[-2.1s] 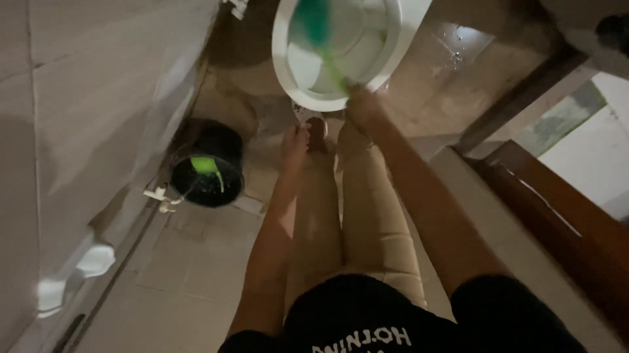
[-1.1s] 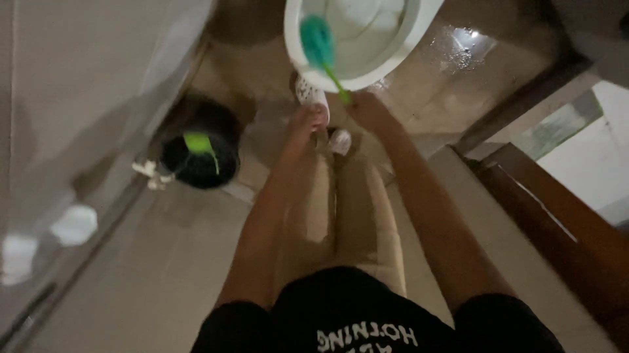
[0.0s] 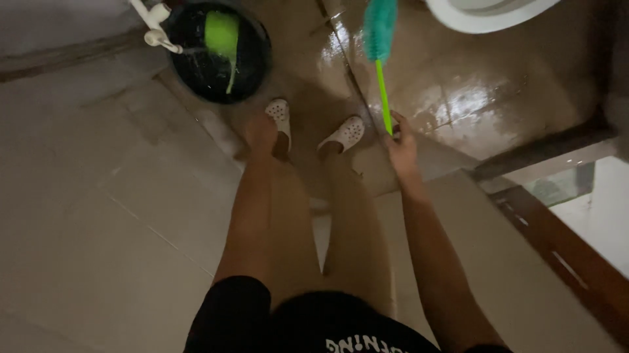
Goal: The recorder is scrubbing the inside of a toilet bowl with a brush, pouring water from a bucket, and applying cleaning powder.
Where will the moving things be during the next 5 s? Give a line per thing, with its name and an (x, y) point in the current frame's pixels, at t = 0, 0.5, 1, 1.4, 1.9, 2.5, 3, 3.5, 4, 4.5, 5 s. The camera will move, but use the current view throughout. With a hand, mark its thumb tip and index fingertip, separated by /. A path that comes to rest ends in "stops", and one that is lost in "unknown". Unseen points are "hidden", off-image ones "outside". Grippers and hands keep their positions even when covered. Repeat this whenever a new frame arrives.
green toilet brush with teal bristles: (379, 65) (399, 66) (406, 60) (460, 65) (517, 111) (531, 101) (475, 102) (399, 125) (405, 117) (393, 131) (440, 166)
green plastic water dipper: (223, 39) (258, 46) (256, 54) (295, 75) (384, 33) (397, 7) (317, 79) (284, 127) (274, 95) (287, 124) (359, 92)
left hand: (267, 120)/(266, 128) (272, 100)/(262, 95) (254, 82)/(256, 90) (278, 111)/(269, 116) (370, 81)/(358, 85) (375, 39)/(379, 24) (326, 119)/(313, 116) (286, 149)/(284, 150) (286, 120)/(286, 126) (284, 158)/(284, 160) (346, 134)/(339, 134)
right hand: (386, 137)/(391, 113) (389, 139)/(391, 128) (385, 139)/(389, 128) (385, 140)/(401, 126) (428, 149)/(444, 138) (432, 147)/(456, 133) (405, 157)/(418, 144) (378, 153)/(382, 148) (384, 148)/(389, 140) (382, 153)/(381, 146) (412, 163)/(412, 161)

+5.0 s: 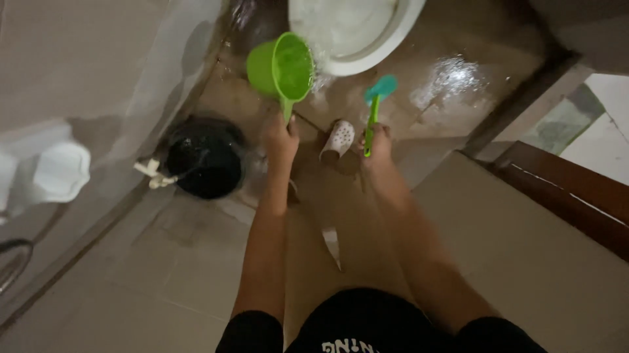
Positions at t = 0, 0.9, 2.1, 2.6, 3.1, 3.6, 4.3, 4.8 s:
green toilet brush with teal bristles: (375, 106) (366, 50) (42, 193) outside outside stops
green plastic water dipper: (281, 69) (270, 20) (164, 177) (156, 175) (170, 148) (192, 125) (256, 114) (338, 54)
left hand: (293, 117)/(286, 119) (283, 68)/(272, 56) (198, 198)/(207, 207) (189, 197)/(183, 193) (198, 173)/(203, 174) (219, 158)/(220, 154) (277, 156)/(271, 153) (332, 119)/(334, 131)
right hand: (375, 123)/(376, 122) (352, 121)/(362, 102) (202, 123)/(207, 129) (118, 112)/(122, 117) (184, 144)/(189, 137) (239, 146)/(237, 148) (326, 122)/(320, 119) (382, 101)/(374, 97)

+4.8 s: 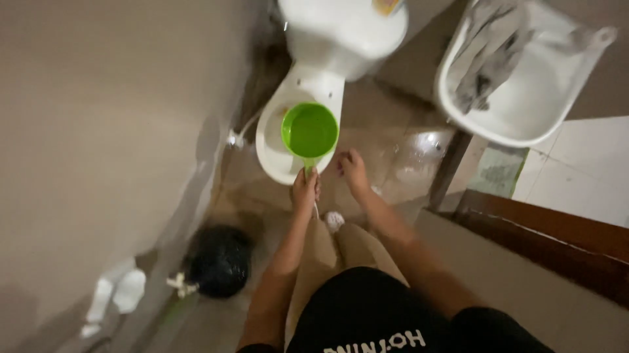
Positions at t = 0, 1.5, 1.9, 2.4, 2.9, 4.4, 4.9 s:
green plastic water dipper: (310, 132) (201, 113) (200, 133) (203, 118) (208, 113) (206, 127) (237, 85)
white and yellow cleaning powder bottle: (388, 6) (278, 99) (252, 86) (229, 71) (218, 61) (209, 77) (247, 13)
left hand: (314, 167)/(317, 176) (232, 140)/(239, 144) (228, 154)/(235, 157) (225, 145)/(229, 147) (231, 139)/(235, 137) (225, 152)/(233, 155) (254, 117)/(254, 120)
right hand: (345, 156)/(340, 155) (282, 114)/(294, 88) (258, 95)/(279, 66) (238, 69)/(267, 61) (243, 76)/(255, 61) (236, 100)/(248, 78) (280, 63)/(302, 32)

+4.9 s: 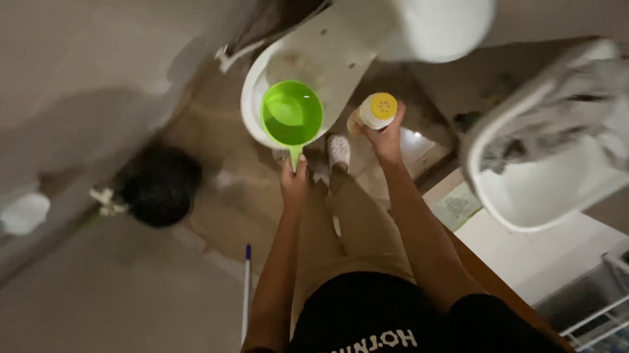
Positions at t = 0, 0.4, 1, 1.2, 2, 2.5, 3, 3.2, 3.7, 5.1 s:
green plastic water dipper: (292, 116) (357, 90) (357, 55) (294, 63) (215, 189) (167, 164) (155, 184) (146, 201) (147, 167) (39, 253)
white and yellow cleaning powder bottle: (374, 114) (486, 72) (476, 9) (472, 34) (472, 34) hidden hidden hidden hidden hidden
left hand: (303, 159)/(297, 156) (356, 137)/(355, 140) (349, 103)/(350, 114) (305, 108)/(311, 117) (233, 192)/(236, 190) (194, 177)/(194, 174) (198, 219)/(200, 212) (192, 238)/(197, 233) (194, 242)/(201, 236) (110, 294)/(115, 293)
right hand: (355, 125)/(388, 102) (434, 76)/(475, 63) (425, 24)/(451, 25) (369, 61)/(389, 56) (221, 200)/(229, 191) (139, 203)/(180, 180) (179, 195)/(175, 180) (168, 205)/(163, 198) (155, 164)/(163, 166) (70, 262)/(70, 256)

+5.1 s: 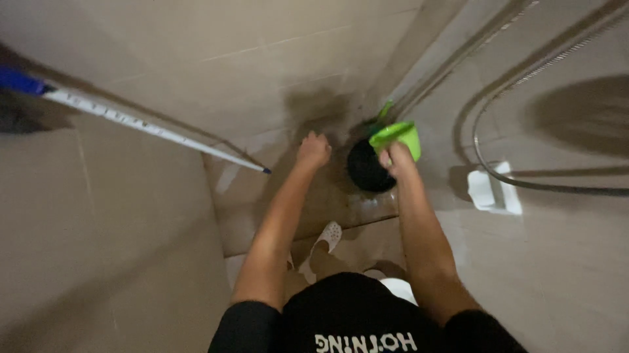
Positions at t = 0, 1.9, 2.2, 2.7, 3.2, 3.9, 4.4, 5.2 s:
green plastic water dipper: (397, 140) (379, 135) (261, 111) (303, 133) (359, 179) (351, 167) (340, 175) (331, 187)
mop with white pole and blue head: (157, 130) (157, 130) (157, 130) (157, 130) (157, 130) (169, 231) (246, 234) (223, 201)
left hand: (328, 147)/(322, 145) (281, 208)/(280, 208) (241, 180)/(236, 177) (229, 180)/(219, 175) (118, 164)/(114, 170) (151, 217)/(160, 222) (250, 242)/(245, 243) (268, 190)/(267, 184)
right hand: (376, 148)/(381, 151) (383, 155)/(381, 152) (278, 151)/(282, 145) (333, 170)/(330, 170) (368, 204)/(371, 204) (360, 193)/(360, 194) (344, 194)/(352, 198) (334, 207)/(341, 211)

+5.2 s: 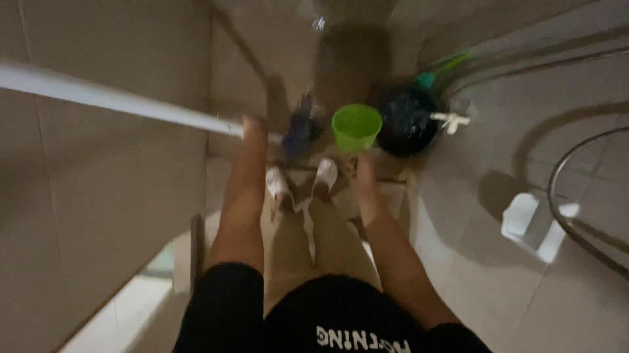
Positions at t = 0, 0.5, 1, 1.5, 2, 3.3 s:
green plastic water dipper: (356, 128) (341, 121) (326, 140) (340, 133) (341, 75) (316, 125)
mop with white pole and blue head: (211, 124) (273, 93) (264, 41) (264, 41) (181, 32) (181, 32)
left hand: (267, 126)/(266, 121) (275, 119)/(280, 114) (261, 89)/(265, 85) (290, 90)/(293, 79) (278, 147)/(278, 142) (287, 160)/(287, 166)
right hand: (352, 150)/(357, 156) (338, 141)/(344, 142) (326, 155)/(330, 158) (344, 158)/(346, 169) (345, 100)/(347, 101) (329, 153)/(330, 147)

